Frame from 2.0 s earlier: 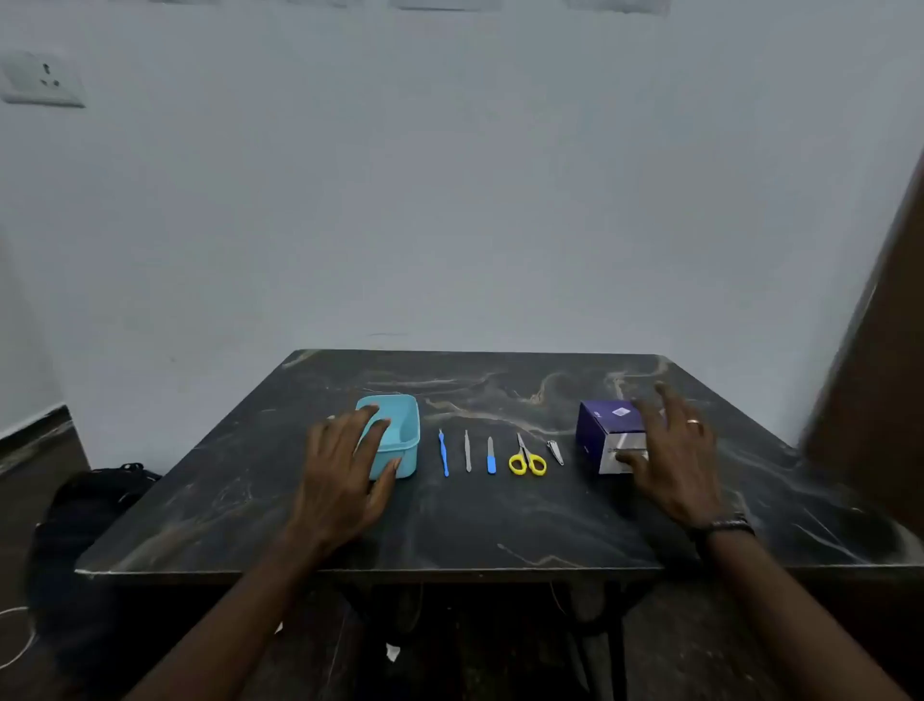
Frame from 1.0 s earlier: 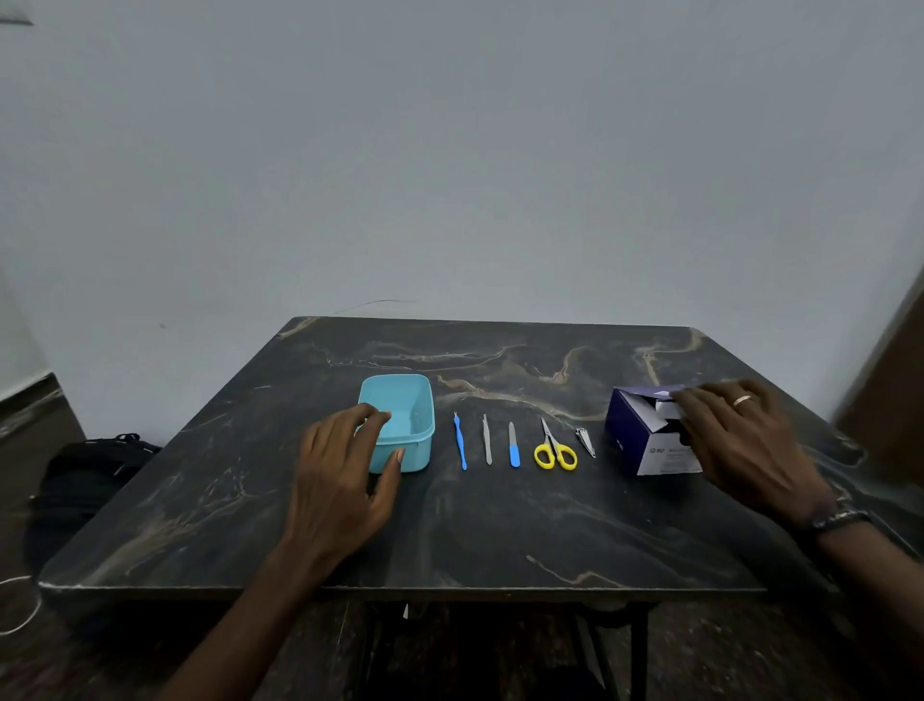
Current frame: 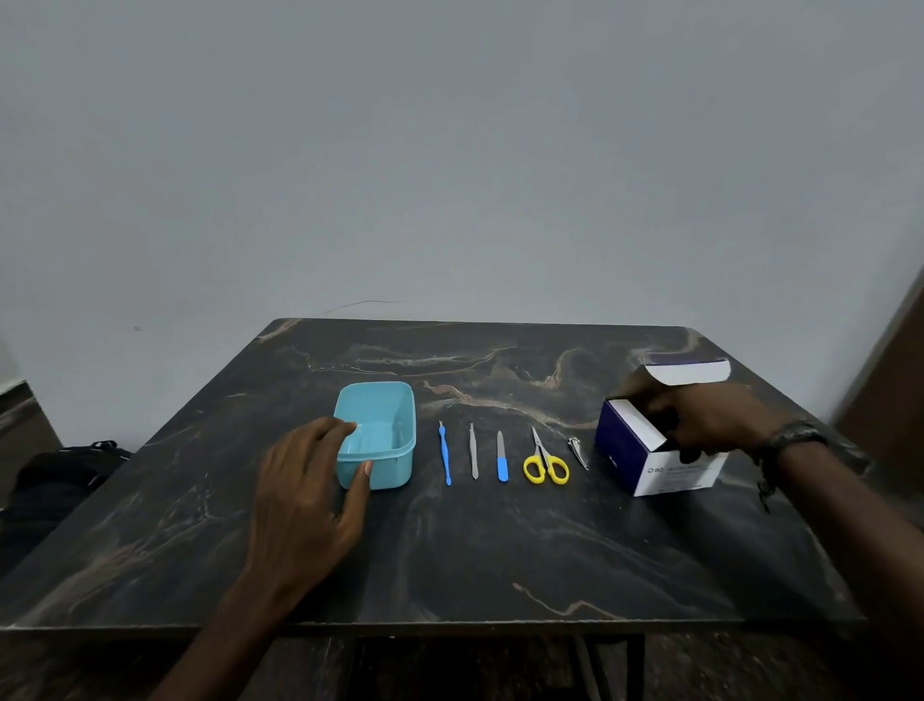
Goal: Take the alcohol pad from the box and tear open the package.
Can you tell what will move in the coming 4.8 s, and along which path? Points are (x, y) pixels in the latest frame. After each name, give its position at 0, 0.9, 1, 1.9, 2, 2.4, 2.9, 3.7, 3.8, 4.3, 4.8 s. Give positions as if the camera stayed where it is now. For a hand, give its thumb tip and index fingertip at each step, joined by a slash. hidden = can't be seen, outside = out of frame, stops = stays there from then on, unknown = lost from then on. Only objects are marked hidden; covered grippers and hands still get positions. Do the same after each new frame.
small white printed pad packet: hidden hidden hidden (727, 432) (694, 420) (545, 383) (499, 353) (494, 381) (491, 380) stops
left hand: (366, 468)/(344, 430) (360, 470)/(343, 433) (362, 470)/(345, 435) (363, 470)/(344, 436) (363, 471)/(344, 436) (366, 466)/(350, 433) (501, 387)/(482, 325) (480, 382)/(490, 364) (473, 378)/(483, 361) (467, 382)/(480, 359) (470, 385)/(484, 360)
right hand: (689, 453)/(651, 433) (683, 447)/(658, 428) (675, 434)/(653, 423) (702, 403)/(692, 420) (682, 400)/(658, 401) (547, 391)/(548, 376) (494, 360)/(489, 355) (518, 364)/(510, 358) (521, 365)/(514, 360) (515, 380)/(502, 376) (512, 378)/(504, 378)

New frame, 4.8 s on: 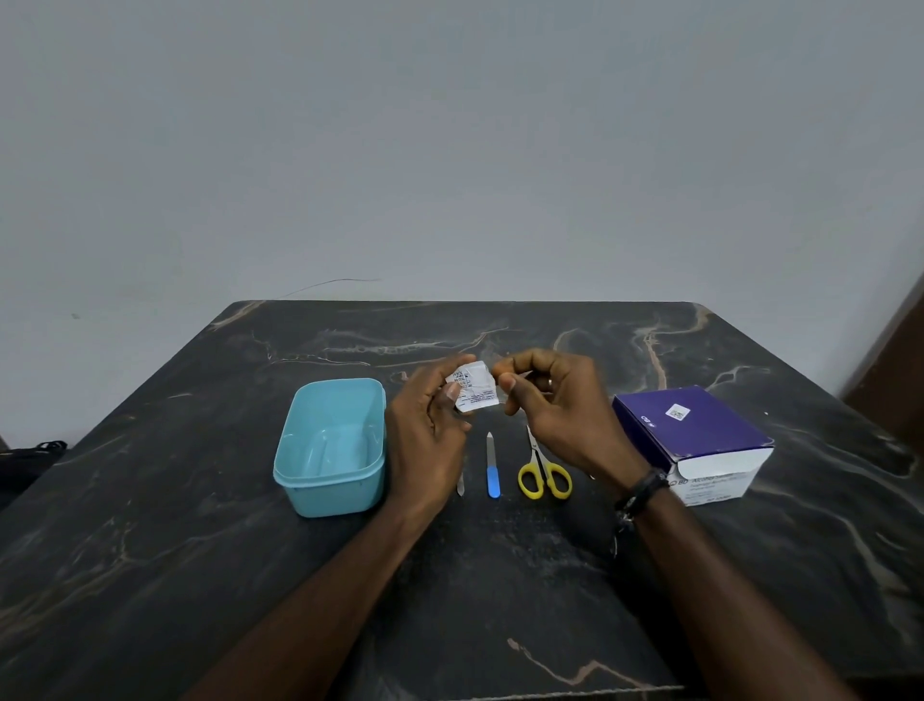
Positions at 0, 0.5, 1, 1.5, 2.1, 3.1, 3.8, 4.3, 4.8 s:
small white printed pad packet: (474, 386) (473, 386) (473, 387) (476, 389) (480, 392) (474, 379) (571, 390) (577, 392) hidden
left hand: (452, 384)/(469, 353) (450, 385)/(465, 352) (449, 385)/(464, 357) (451, 391)/(462, 356) (456, 392)/(464, 357) (461, 382)/(462, 346) (472, 388)/(477, 377) (463, 382)/(469, 366) (457, 425)/(454, 391)
right hand: (503, 375)/(493, 375) (499, 377)/(491, 380) (500, 375)/(497, 376) (498, 377)/(493, 379) (496, 385)/(494, 384) (495, 374)/(489, 382) (578, 379)/(590, 378) (578, 323)/(589, 311) (505, 366)/(508, 341)

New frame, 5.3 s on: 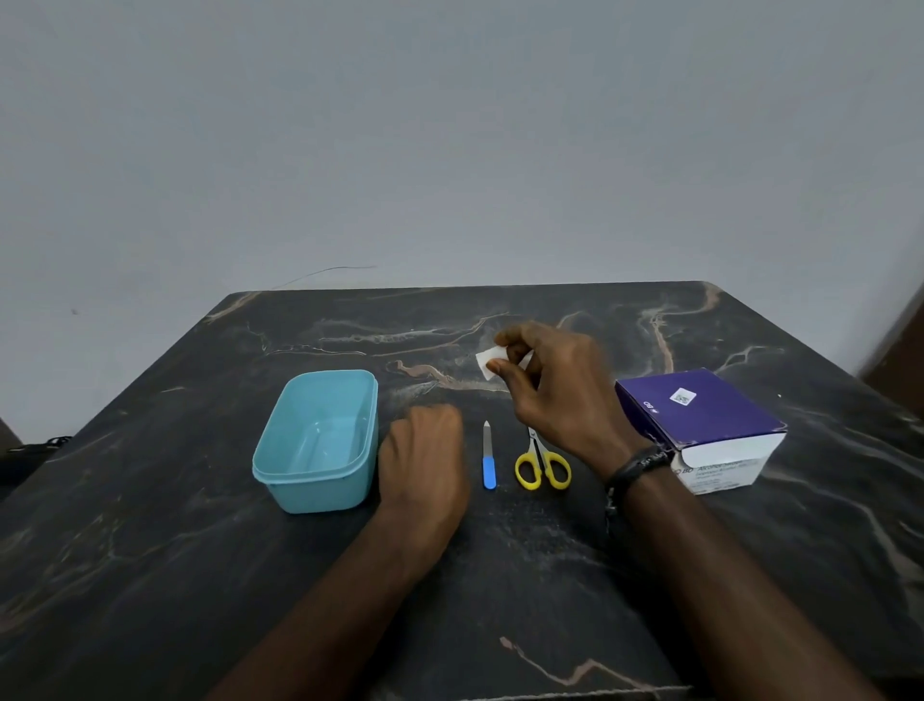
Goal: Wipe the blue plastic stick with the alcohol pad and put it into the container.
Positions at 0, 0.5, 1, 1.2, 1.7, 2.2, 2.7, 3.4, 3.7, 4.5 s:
small white alcohol pad: (491, 361) (495, 355) (495, 342) (488, 350) (480, 349) (480, 353) (492, 349) (488, 353) (485, 357) (494, 349)
blue plastic stick: hidden (456, 384) (460, 368) (474, 370) (477, 371) (478, 374) (485, 377) (484, 381) (481, 383) (485, 376)
left hand: (432, 437)/(441, 423) (445, 416)/(441, 387) (455, 372)/(458, 354) (468, 379)/(474, 361) (478, 384)/(479, 366) (478, 384)/(482, 368) (484, 389)/(486, 367) (482, 389)/(487, 371) (480, 390)/(486, 373) (484, 389)/(494, 370)
right hand: (492, 361)/(497, 340) (501, 361)/(498, 332) (495, 347)/(502, 357) (487, 362)/(492, 358) (504, 357)/(485, 348) (486, 363)/(484, 340) (490, 355)/(477, 355) (487, 362)/(477, 364) (485, 366)/(476, 368) (492, 354)/(482, 353)

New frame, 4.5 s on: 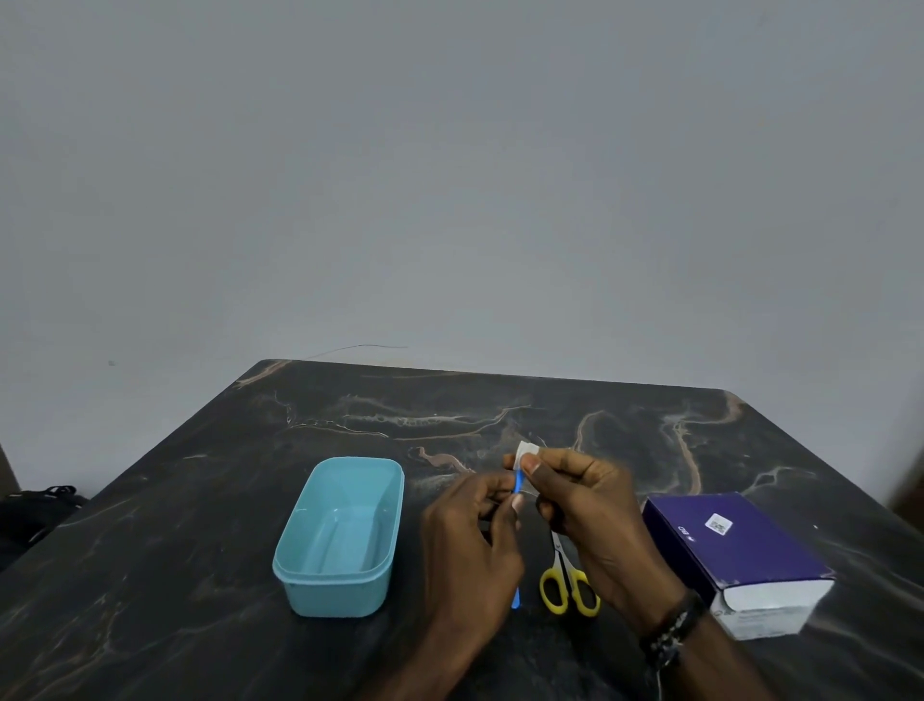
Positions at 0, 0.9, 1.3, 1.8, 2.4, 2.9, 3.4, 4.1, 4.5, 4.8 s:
small white alcohol pad: (527, 455) (525, 456) (530, 452) (516, 463) (511, 468) (532, 454) (519, 464) (506, 473) (499, 501) (495, 498)
blue plastic stick: (517, 484) (515, 486) (517, 488) (506, 487) (503, 494) (516, 487) (472, 443) (475, 450) stops
left hand: (515, 497)/(528, 479) (513, 499)/(523, 481) (519, 502)/(522, 488) (518, 496)/(512, 487) (513, 496)/(511, 492) (528, 495)/(525, 483) (477, 449)/(475, 439) (477, 452)/(477, 443) (489, 459)/(489, 451) (484, 460)/(488, 456)
right hand: (525, 460)/(514, 458) (522, 463)/(511, 461) (527, 457)/(515, 457) (520, 461)/(503, 461) (511, 466)/(500, 478) (529, 457)/(513, 465) (514, 471)/(503, 482) (512, 474)/(498, 475) (498, 500)/(486, 508) (497, 497)/(486, 511)

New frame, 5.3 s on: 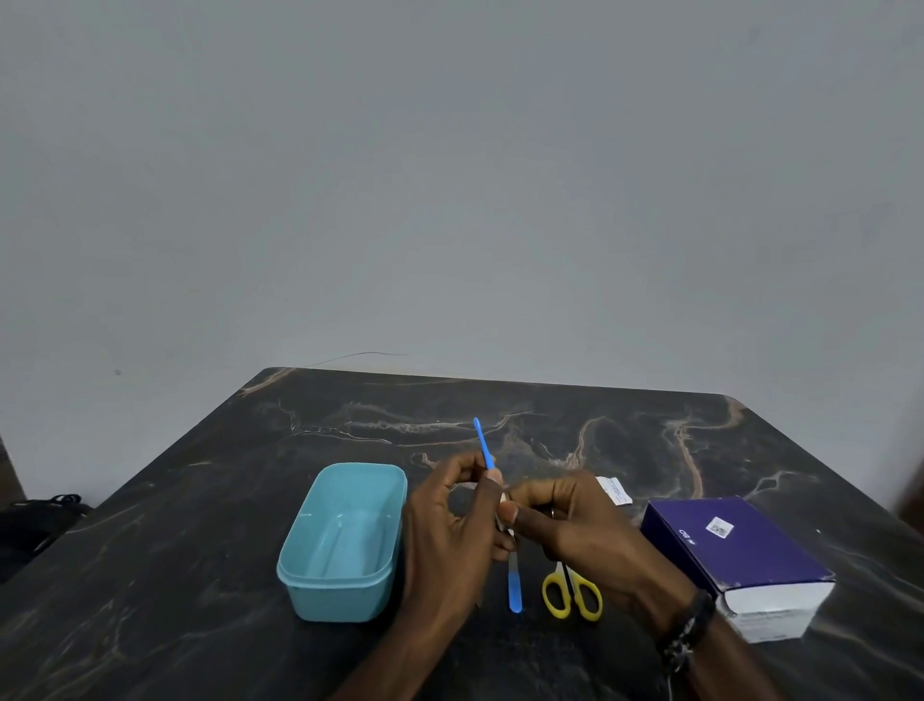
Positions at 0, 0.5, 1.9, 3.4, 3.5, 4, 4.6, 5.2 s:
small white alcohol pad: (505, 504) (523, 467) (522, 468) (502, 501) (494, 511) (493, 521) (488, 556) (493, 558)
blue plastic stick: (489, 461) (523, 443) (522, 460) (470, 467) (463, 469) (452, 471) (472, 491) (471, 492)
left hand: (493, 470)/(498, 463) (527, 480)/(494, 439) (533, 503)/(511, 465) (441, 441)/(447, 435) (433, 440)/(440, 432) (416, 435)/(429, 424) (462, 447)/(471, 435) (455, 447)/(464, 441)
right hand: (498, 503)/(491, 524) (520, 465)/(505, 477) (523, 465)/(507, 481) (497, 504)/(493, 512) (503, 516)/(491, 526) (498, 524)/(491, 532) (483, 547)/(481, 558) (487, 544)/(484, 560)

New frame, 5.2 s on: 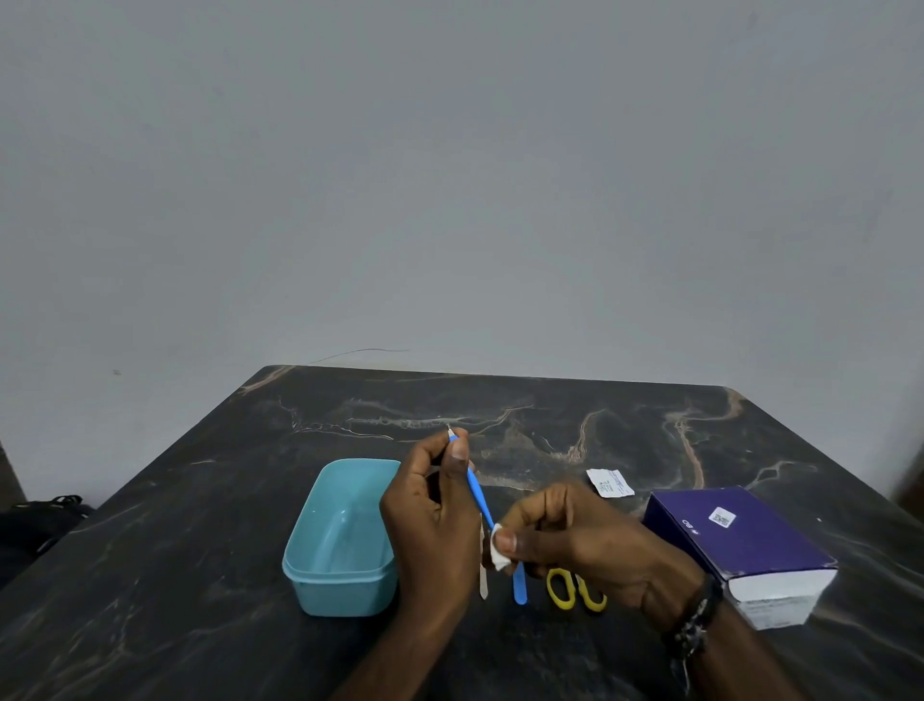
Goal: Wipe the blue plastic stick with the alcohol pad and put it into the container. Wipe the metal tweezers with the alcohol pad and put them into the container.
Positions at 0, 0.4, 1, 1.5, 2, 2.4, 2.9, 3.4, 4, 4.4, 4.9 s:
small white alcohol pad: (498, 551) (514, 483) (519, 474) (527, 465) (542, 448) (551, 444) (559, 445) (550, 446) (538, 454) (564, 435) (548, 453)
blue plastic stick: (475, 486) (494, 477) (395, 431) (378, 537) (372, 540) stops
metal tweezers: (482, 571) (482, 571) (482, 571) (482, 571) (482, 571) (506, 518) (536, 448) (539, 455) (545, 464) (561, 458) (550, 453)
left hand: (459, 441)/(468, 435) (470, 443)/(475, 435) (408, 386)/(393, 395) (383, 481)/(390, 455) (459, 459)/(455, 443) (500, 535)/(489, 508) (528, 449)/(532, 463) (539, 470)/(537, 452) (536, 479)/(544, 473) (547, 486)/(548, 482) (540, 481)/(545, 481)
right hand: (492, 537)/(490, 553) (504, 481)/(502, 509) (522, 470)/(507, 484) (533, 455)/(518, 468) (544, 446)/(534, 442) (554, 439)/(549, 435) (567, 442)/(557, 433) (554, 452)/(548, 443) (545, 459)/(534, 469) (566, 441)/(551, 437) (550, 447)/(536, 458)

